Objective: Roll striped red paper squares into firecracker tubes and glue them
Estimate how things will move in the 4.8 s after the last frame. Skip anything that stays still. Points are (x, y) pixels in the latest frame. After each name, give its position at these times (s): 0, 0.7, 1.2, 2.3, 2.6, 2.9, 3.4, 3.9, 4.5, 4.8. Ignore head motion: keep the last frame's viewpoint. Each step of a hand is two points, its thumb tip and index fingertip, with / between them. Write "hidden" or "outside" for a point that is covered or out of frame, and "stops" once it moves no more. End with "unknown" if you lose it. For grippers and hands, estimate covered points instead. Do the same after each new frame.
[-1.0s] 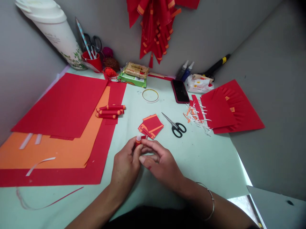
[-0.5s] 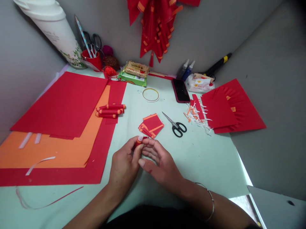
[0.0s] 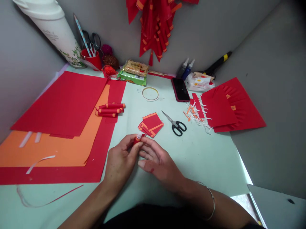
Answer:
red and orange paper rolled around a white pen: (138, 139) (140, 141) (133, 136) (135, 139) (136, 140) (135, 140) (131, 146) (136, 143) (135, 144) (138, 145)
left hand: (141, 141)/(141, 138) (143, 143)/(143, 139) (138, 136)/(135, 134) (139, 136)/(134, 135) (141, 136)/(134, 135) (142, 136)/(135, 136) (141, 138)/(131, 139) (143, 144)/(138, 140) (135, 141)/(133, 138) (138, 141)/(137, 137)
right hand: (137, 165)/(140, 139) (136, 168)/(140, 140) (139, 161)/(144, 140) (134, 155)/(144, 146) (135, 152)/(144, 146) (136, 152)/(143, 147) (139, 152)/(143, 150) (148, 145)/(150, 145) (142, 156)/(149, 148) (142, 158)/(146, 152)

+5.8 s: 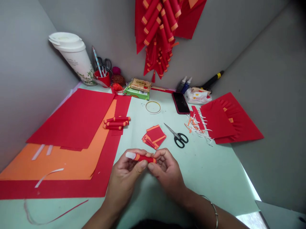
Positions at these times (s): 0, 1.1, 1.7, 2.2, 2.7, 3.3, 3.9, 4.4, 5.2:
red and orange paper rolled around a white pen: (143, 158) (146, 156) (143, 157) (150, 160) (152, 161) (155, 164) stops
left hand: (146, 159)/(144, 155) (143, 155)/(146, 151) (143, 153)/(144, 149) (153, 161)/(156, 155) (152, 164)/(159, 159) (152, 167)/(163, 153) stops
right hand: (148, 166)/(154, 160) (150, 162)/(151, 161) (151, 165)/(152, 158) (158, 160)/(151, 158) (157, 159)/(153, 160) (159, 160)/(156, 161) (159, 161)/(156, 161) (160, 160)/(157, 164) (159, 162)/(159, 164)

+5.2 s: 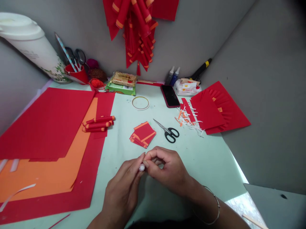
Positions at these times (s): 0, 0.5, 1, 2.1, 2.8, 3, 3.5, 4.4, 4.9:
red and orange paper rolled around a white pen: (142, 167) (143, 168) (143, 167) (143, 167) (143, 167) (140, 165) (132, 161) (129, 160) (136, 163)
left hand: (140, 172)/(147, 156) (140, 172)/(148, 157) (140, 172)/(147, 157) (140, 172)/(148, 157) (141, 172)/(148, 155) (140, 169)/(147, 156) (135, 163)/(137, 152) (133, 160)/(134, 153) (138, 166)/(141, 157)
right hand: (145, 164)/(145, 167) (145, 166)/(145, 169) (146, 164)/(144, 167) (144, 165)/(144, 167) (143, 167)/(146, 167) (143, 165)/(146, 166) (142, 168)/(132, 158) (137, 175)/(128, 157) (144, 161)/(136, 161)

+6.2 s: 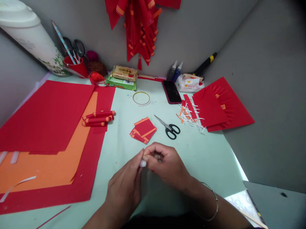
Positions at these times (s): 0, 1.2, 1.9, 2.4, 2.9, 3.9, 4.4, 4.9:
red and orange paper rolled around a white pen: (143, 163) (138, 161) (133, 158) (127, 155) (121, 154) (124, 160) (128, 158) (132, 159)
white tape backing strip: hidden hidden (143, 162) (139, 169) hidden hidden hidden hidden
left hand: (140, 168)/(146, 153) (139, 165)/(142, 152) (135, 156)/(136, 146) (124, 154)/(127, 146) (119, 149)/(120, 142) (126, 154)/(123, 148) (124, 154)/(126, 143) (128, 156)/(128, 152)
right hand: (145, 161)/(145, 161) (145, 161)/(144, 164) (145, 166)/(144, 170) (149, 171)/(148, 175) (130, 177)/(134, 164) (131, 170)/(137, 176) (136, 169)/(142, 174) (136, 167)/(141, 171)

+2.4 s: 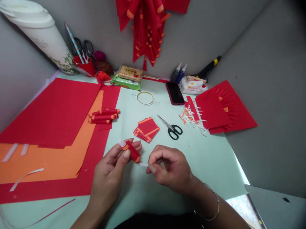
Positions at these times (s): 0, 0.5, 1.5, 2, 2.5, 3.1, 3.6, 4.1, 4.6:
red and orange paper rolled around a white pen: (131, 151) (126, 151) (128, 155) (133, 154) (137, 156) (136, 153) (134, 153) stops
left hand: (129, 150)/(131, 143) (124, 145)/(125, 139) (131, 150)/(128, 144) (130, 150)/(131, 139) (133, 152)/(133, 148) (132, 149)/(131, 138) (134, 152)/(133, 140) (123, 144)/(133, 143) (129, 147)/(133, 143)
right hand: (152, 167)/(152, 171) (133, 173)/(137, 161) (135, 166)/(140, 172) (140, 165)/(145, 170) (140, 163)/(145, 167) (139, 163)/(141, 156) (142, 160)/(138, 155) (148, 159)/(136, 158) (145, 159)/(136, 157)

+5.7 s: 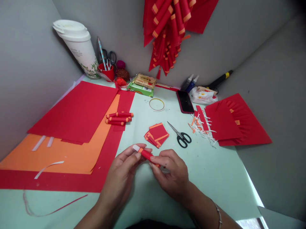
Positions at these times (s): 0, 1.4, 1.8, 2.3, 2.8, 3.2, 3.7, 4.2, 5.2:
red and orange paper rolled around a white pen: (147, 155) (152, 158) (153, 159) (154, 160) (156, 164) (151, 156) (152, 160) (152, 159) (148, 153)
left hand: (143, 150)/(145, 146) (145, 157)/(146, 154) (146, 158)/(146, 156) (149, 159)/(147, 148) (149, 162)/(145, 162) (144, 154)/(140, 154) (150, 159)/(144, 157) (152, 157)/(147, 156) (148, 151)/(143, 148)
right hand: (156, 163)/(151, 160) (157, 162)/(158, 160) (158, 163)/(159, 160) (160, 167)/(160, 163) (160, 170)/(161, 166) (156, 167)/(162, 151) (159, 167)/(164, 163) (157, 160)/(158, 160) (150, 158)/(153, 153)

